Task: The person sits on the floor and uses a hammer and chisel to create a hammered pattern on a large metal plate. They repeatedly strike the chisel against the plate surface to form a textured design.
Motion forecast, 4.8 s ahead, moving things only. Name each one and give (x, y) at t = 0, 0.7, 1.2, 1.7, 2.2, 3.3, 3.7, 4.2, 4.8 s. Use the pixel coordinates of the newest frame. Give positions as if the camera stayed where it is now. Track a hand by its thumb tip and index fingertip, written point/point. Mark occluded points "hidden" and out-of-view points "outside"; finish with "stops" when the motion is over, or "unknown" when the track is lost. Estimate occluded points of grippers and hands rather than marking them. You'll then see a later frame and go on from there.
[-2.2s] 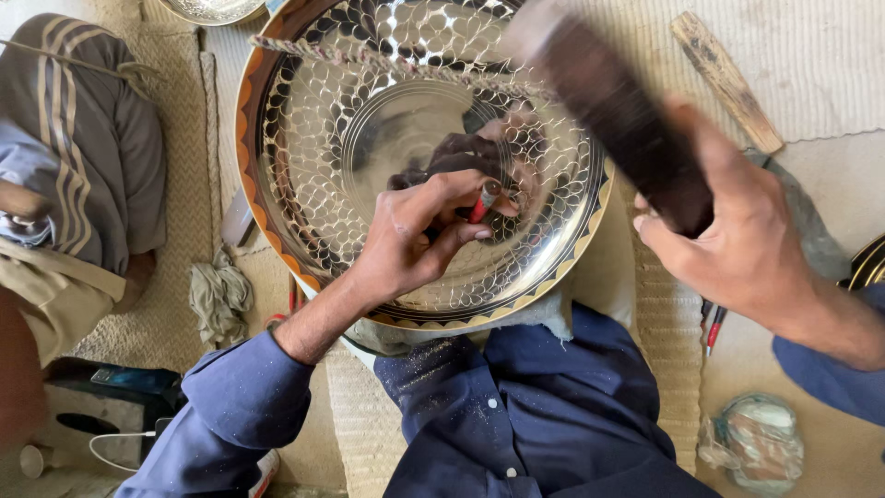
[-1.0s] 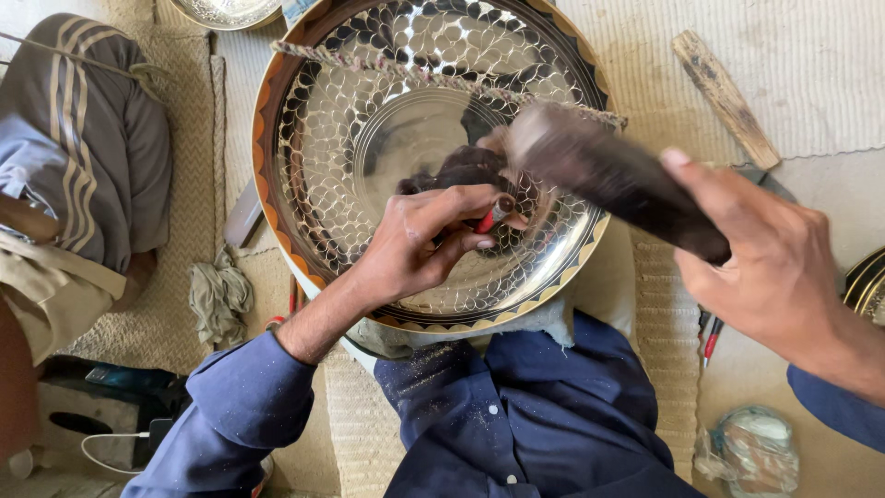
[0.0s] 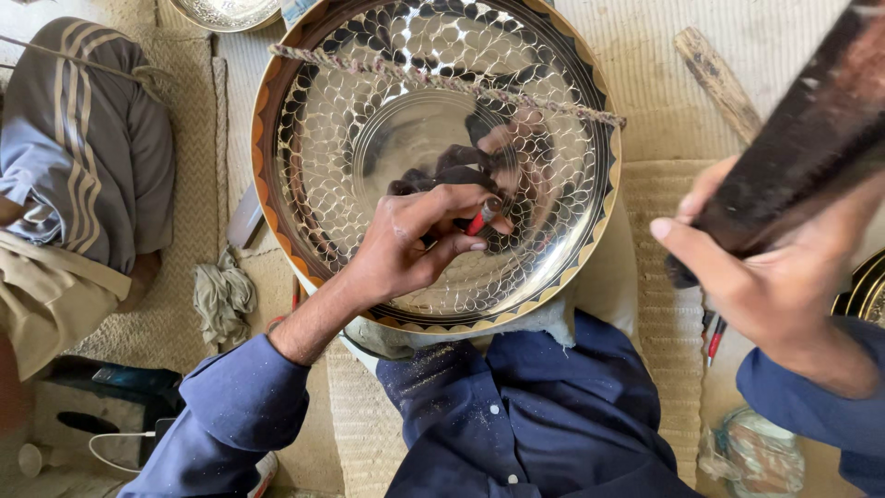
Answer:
dark wooden mallet stick: (795, 145) (641, 139) (636, 145) (590, 209) (597, 228) (620, 252) (562, 259) (556, 247) (610, 211)
small chisel with red grip: (481, 219) (481, 219) (482, 221) (476, 229) (469, 239) (480, 257) (478, 259) (482, 263) (484, 264)
left hand: (478, 246)/(482, 201) (477, 246)/(483, 197) (479, 247)/(485, 200) (479, 250)/(487, 216) (475, 251)/(483, 217) (477, 292)/(484, 230) (477, 291)/(486, 238) stops
right hand: (667, 220)/(756, 145) (641, 241)/(679, 125) (650, 221)/(662, 153) (685, 232)/(620, 173) (696, 255)/(627, 194) (641, 345)/(651, 254) (610, 337)/(603, 237) (605, 340)/(598, 243) (611, 306)/(637, 208)

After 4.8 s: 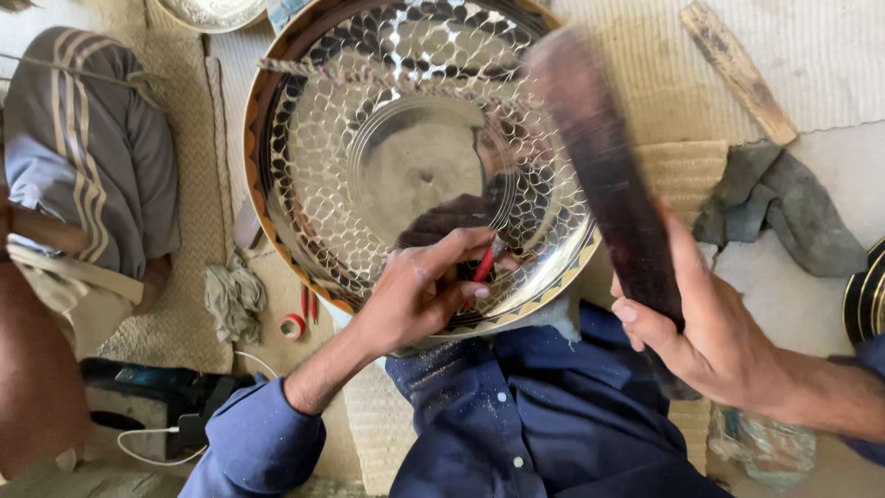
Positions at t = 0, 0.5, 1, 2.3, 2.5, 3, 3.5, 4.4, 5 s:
dark wooden mallet stick: (615, 201) (602, 205) (552, 253) (641, 244) (687, 262) (585, 276) (582, 271) (585, 245) (697, 191)
small chisel with red grip: (485, 263) (487, 266) (486, 268) (478, 248) (491, 262) (498, 274) (500, 274) (499, 258) (502, 260)
left hand: (480, 292)/(489, 233) (479, 296)/(492, 236) (485, 296)/(498, 235) (481, 275)/(483, 220) (488, 290)/(501, 236) (488, 299)/(524, 247) (491, 294)/(527, 247) (495, 285)/(508, 224) (495, 289)/(511, 230)
right hand: (619, 300)/(643, 197) (608, 315)/(625, 223) (607, 350)/(601, 253) (636, 338)/(665, 262) (622, 316)/(625, 282) (626, 338)/(657, 282) (627, 348)/(644, 277) (634, 328)/(639, 238) (651, 303)/(670, 204)

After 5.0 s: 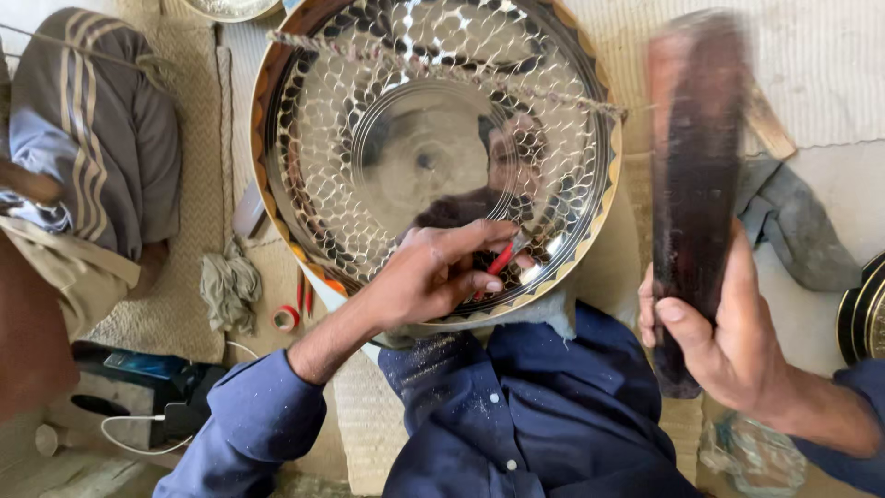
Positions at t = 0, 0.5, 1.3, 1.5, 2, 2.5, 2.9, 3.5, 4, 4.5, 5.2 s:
dark wooden mallet stick: (694, 201) (695, 208) (581, 257) (657, 224) (589, 258) (610, 254) (592, 265) (709, 286) (793, 288) (679, 233) (673, 231)
left hand: (494, 289)/(513, 231) (490, 291)/(510, 233) (497, 300)/(517, 247) (493, 294)/(513, 236) (495, 296)/(518, 243) (494, 297)/(519, 244) (492, 298)/(518, 255) (493, 282)/(501, 221) (495, 291)/(509, 234) (487, 290)/(512, 235) (498, 297)/(518, 243)
right hand: (646, 309)/(668, 212) (653, 321)/(665, 234) (649, 314)/(656, 262) (657, 317)/(676, 230) (653, 330)/(678, 238) (659, 338)/(673, 250) (664, 345)/(677, 267) (616, 315)/(653, 270) (688, 303)/(806, 236) (672, 309)/(720, 214) (674, 309)/(714, 210)

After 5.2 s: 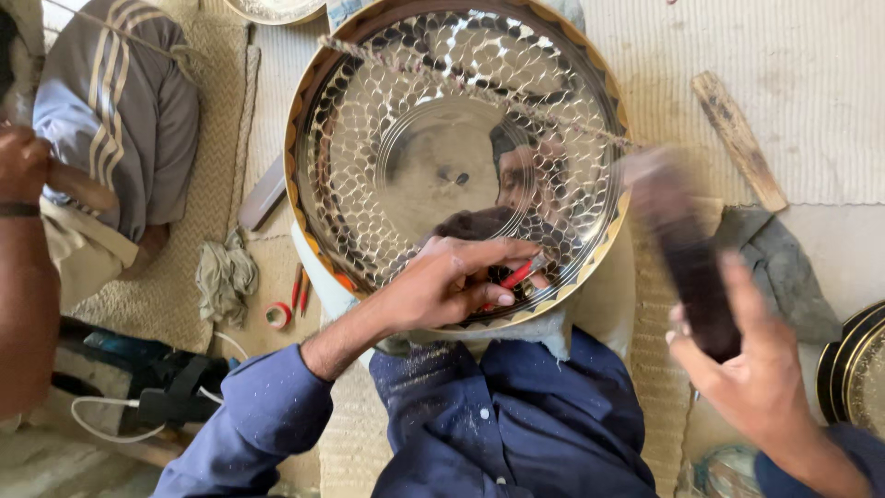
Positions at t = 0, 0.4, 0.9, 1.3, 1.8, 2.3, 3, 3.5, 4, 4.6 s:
dark wooden mallet stick: (684, 256) (612, 287) (693, 244) (621, 263) (632, 253) (665, 239) (762, 309) (766, 296) (752, 254) (659, 205)
small chisel with red grip: (519, 275) (517, 271) (517, 262) (516, 262) (521, 260) (521, 262) (499, 272) (477, 282) (513, 232) (496, 241)
left hand: (512, 299)/(538, 249) (512, 298)/(537, 244) (509, 286)/(530, 235) (510, 287)/(531, 234) (512, 285)/(531, 234) (510, 287)/(532, 239) (390, 377)/(337, 324) (500, 286)/(492, 227) (522, 260)/(517, 204) (509, 266)/(499, 210)
right hand: (677, 331)/(727, 240) (660, 349)/(661, 282) (627, 313)/(682, 264) (674, 323)/(680, 252) (680, 321)/(679, 233) (690, 311)/(710, 217) (649, 298)/(737, 273) (641, 302)/(721, 273) (665, 318)/(710, 298) (667, 290)/(721, 201)

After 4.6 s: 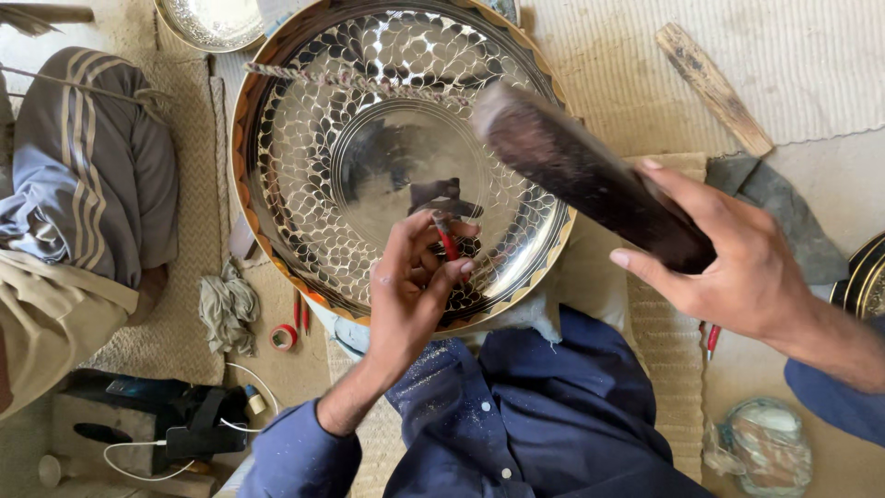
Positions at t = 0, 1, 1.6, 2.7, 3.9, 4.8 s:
dark wooden mallet stick: (595, 180) (550, 196) (547, 181) (584, 149) (584, 216) (586, 196)
left hand: (466, 265)/(444, 212) (470, 267)/(458, 223) (470, 268)/(455, 217) (472, 271)/(460, 220) (470, 268)/(463, 218) (458, 261)/(447, 219)
right hand: (621, 263)/(650, 165) (658, 227)/(567, 162) (645, 225)/(574, 155) (653, 243)/(602, 155) (661, 234)/(590, 163) (629, 260)/(621, 173)

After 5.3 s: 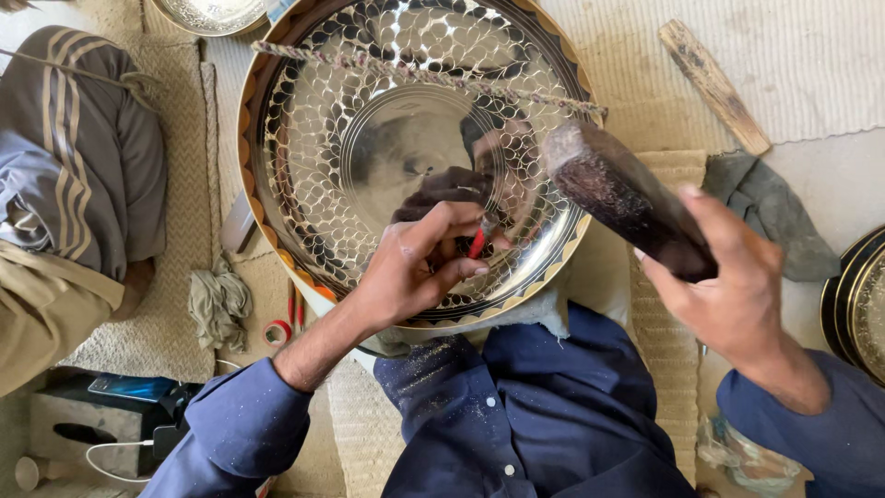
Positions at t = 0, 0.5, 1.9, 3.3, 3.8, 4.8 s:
dark wooden mallet stick: (629, 201) (623, 153) (591, 181) (594, 232) (611, 248) (631, 206)
left hand: (482, 264)/(484, 215) (482, 264)/(485, 217) (485, 264)/(489, 214) (481, 273)/(493, 232) (481, 271)/(493, 230) (479, 270)/(500, 226)
right hand: (644, 249)/(702, 181) (631, 249)/(623, 156) (633, 245)/(627, 155) (675, 262)/(619, 196) (690, 273)/(632, 216) (632, 273)/(656, 204)

